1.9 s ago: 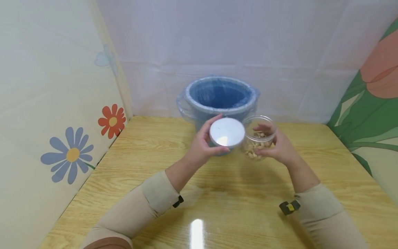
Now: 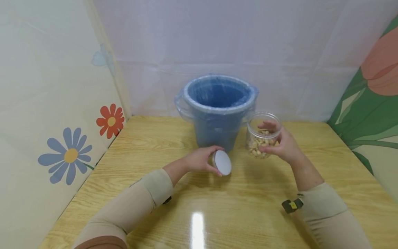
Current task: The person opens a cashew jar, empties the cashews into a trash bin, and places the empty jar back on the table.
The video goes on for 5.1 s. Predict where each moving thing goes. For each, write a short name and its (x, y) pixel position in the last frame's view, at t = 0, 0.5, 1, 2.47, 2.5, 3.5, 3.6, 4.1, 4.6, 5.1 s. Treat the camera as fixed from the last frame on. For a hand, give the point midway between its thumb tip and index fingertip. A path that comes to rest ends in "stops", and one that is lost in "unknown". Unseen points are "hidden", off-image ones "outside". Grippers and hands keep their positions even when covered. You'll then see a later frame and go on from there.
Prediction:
round white jar lid: (222, 163) (219, 169) (219, 172) (216, 177) stops
left hand: (216, 162) (214, 168) (211, 172) (206, 176) (206, 176) (211, 147) (210, 141) (196, 112) (196, 110) (199, 109)

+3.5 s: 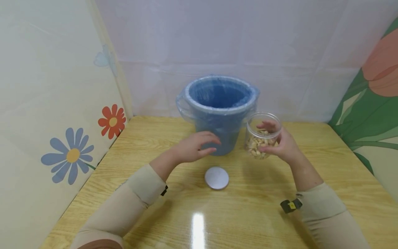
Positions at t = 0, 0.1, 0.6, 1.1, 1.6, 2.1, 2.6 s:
clear plastic jar: (262, 135) (263, 135) (263, 135) (263, 134) (265, 128) (269, 110) (266, 93)
left hand: (212, 147) (211, 141) (197, 113) (197, 111) stops
right hand: (254, 135) (255, 135) (255, 135) (255, 134) (257, 128) (260, 110) (259, 97)

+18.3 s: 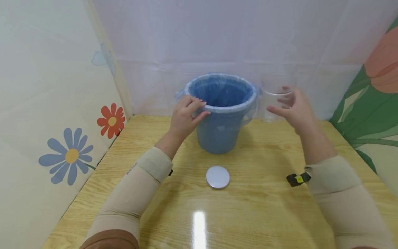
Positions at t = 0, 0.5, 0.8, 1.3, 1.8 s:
clear plastic jar: (276, 99) (269, 126) (260, 141) (255, 148) (254, 149)
right hand: (268, 96) (260, 125) (254, 138) (249, 147) (250, 149)

